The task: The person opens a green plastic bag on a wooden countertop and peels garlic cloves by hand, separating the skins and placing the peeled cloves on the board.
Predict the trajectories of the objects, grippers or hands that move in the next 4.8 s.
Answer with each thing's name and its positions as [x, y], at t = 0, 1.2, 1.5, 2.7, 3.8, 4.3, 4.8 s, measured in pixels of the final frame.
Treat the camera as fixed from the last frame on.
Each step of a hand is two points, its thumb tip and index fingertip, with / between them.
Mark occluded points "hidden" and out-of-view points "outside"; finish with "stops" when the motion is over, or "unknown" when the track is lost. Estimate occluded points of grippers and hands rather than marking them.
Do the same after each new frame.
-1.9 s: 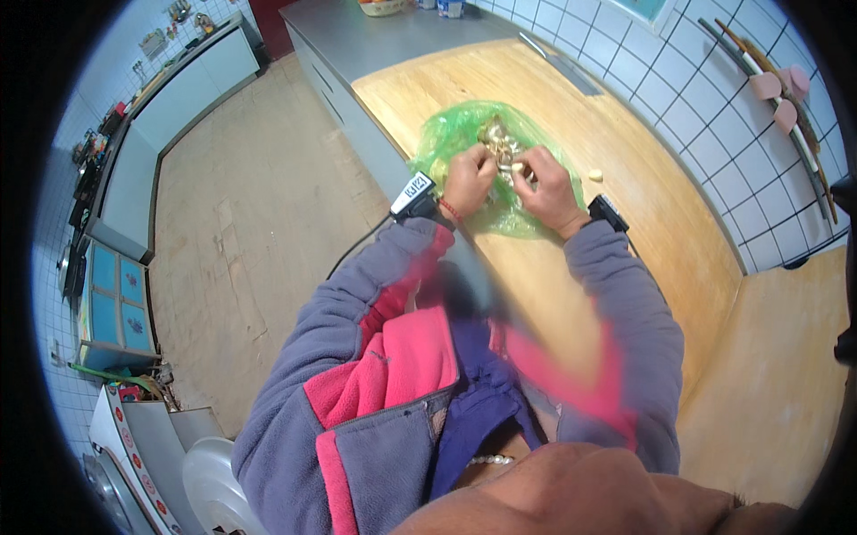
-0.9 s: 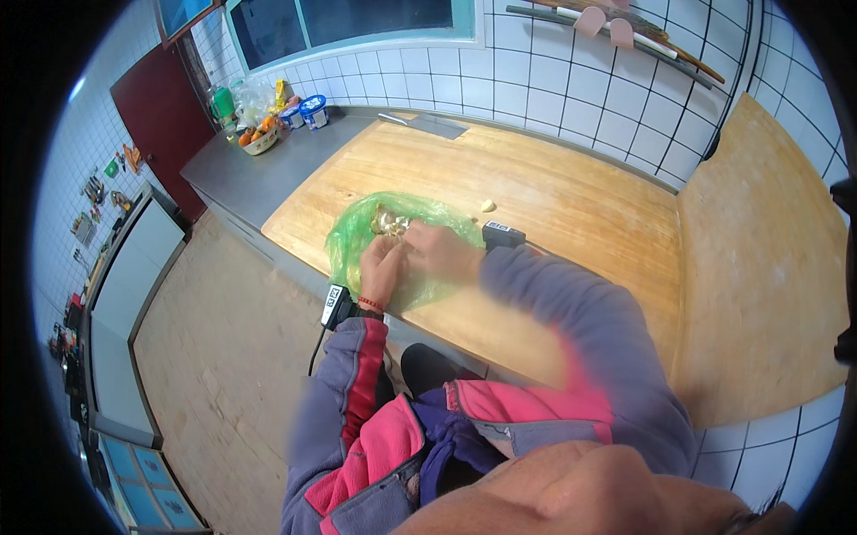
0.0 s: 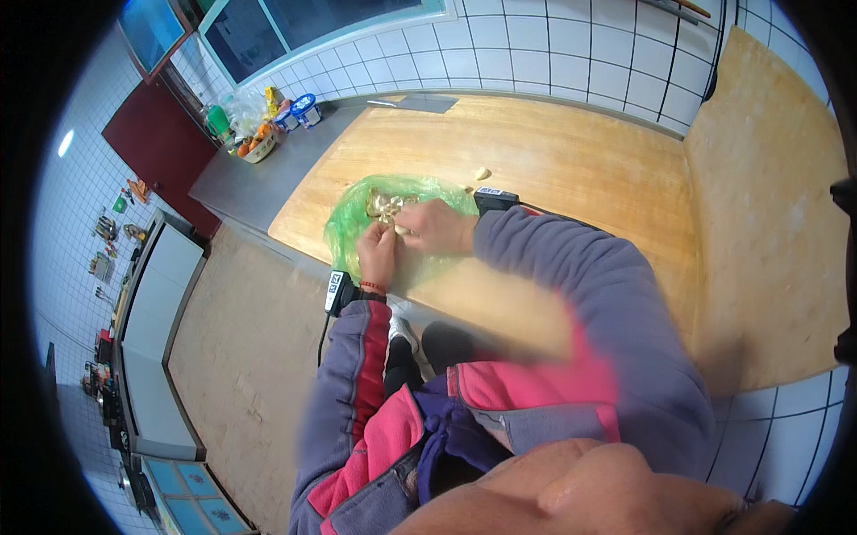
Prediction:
garlic clove: [399, 229] [401, 222] [400, 226] [402, 212] [402, 223] stops
left hand: [389, 226]/[394, 232] [396, 224]/[400, 227] [394, 224]/[399, 227] [390, 225]/[394, 226] [396, 224]/[399, 223] [395, 228]/[396, 228] [400, 224]/[402, 216]
right hand: [405, 235]/[410, 228] [408, 228]/[398, 219] [408, 233]/[402, 224] [406, 217]/[402, 210] [408, 226]/[408, 216] stops

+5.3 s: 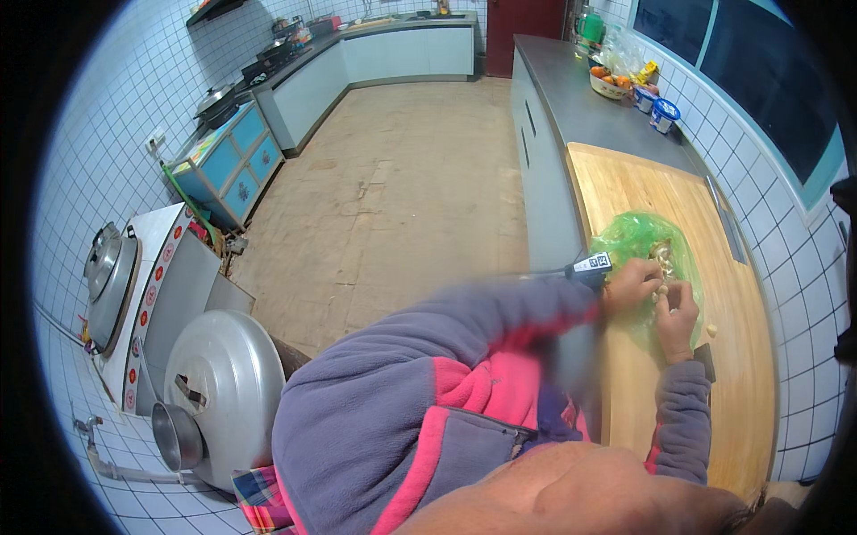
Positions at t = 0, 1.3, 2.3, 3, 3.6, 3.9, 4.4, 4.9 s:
garlic clove: [663, 289] [664, 288] [666, 284] [662, 281] [721, 303] [719, 312] [716, 326] [712, 341]
left hand: [660, 282]/[657, 283] [655, 286]/[656, 284] [654, 277]/[652, 284] [656, 277]/[659, 279] [644, 257]/[649, 254] [653, 274]/[662, 258] [651, 289]/[657, 269] [654, 282]/[660, 265]
right hand: [663, 291]/[668, 290] [664, 290]/[670, 286] [672, 287]/[666, 284] [663, 287]/[662, 288] [714, 302]/[721, 301] [711, 300]/[718, 303] [661, 286]/[665, 287] [671, 283]/[664, 279]

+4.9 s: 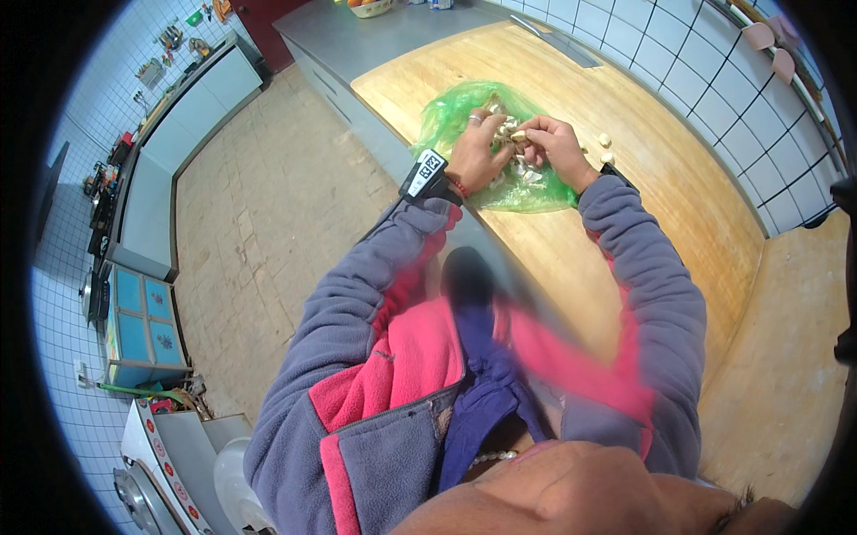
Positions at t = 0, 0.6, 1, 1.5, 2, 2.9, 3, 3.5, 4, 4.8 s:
left hand: [510, 143]/[504, 124] [503, 136]/[507, 135] [506, 136]/[509, 140] [507, 138]/[508, 142] [504, 138]/[504, 142] [511, 140]/[513, 138] [511, 136]/[512, 134] [506, 135]/[508, 130] [506, 134]/[506, 134] [509, 139]/[516, 134]
right hand: [527, 131]/[519, 132] [516, 146]/[517, 134] [523, 146]/[526, 138] [525, 144]/[516, 130] [516, 146]/[515, 137] [519, 143]/[526, 134] [517, 143]/[524, 135] [515, 147]/[519, 145] [520, 144]/[523, 142] [526, 145]/[530, 142]

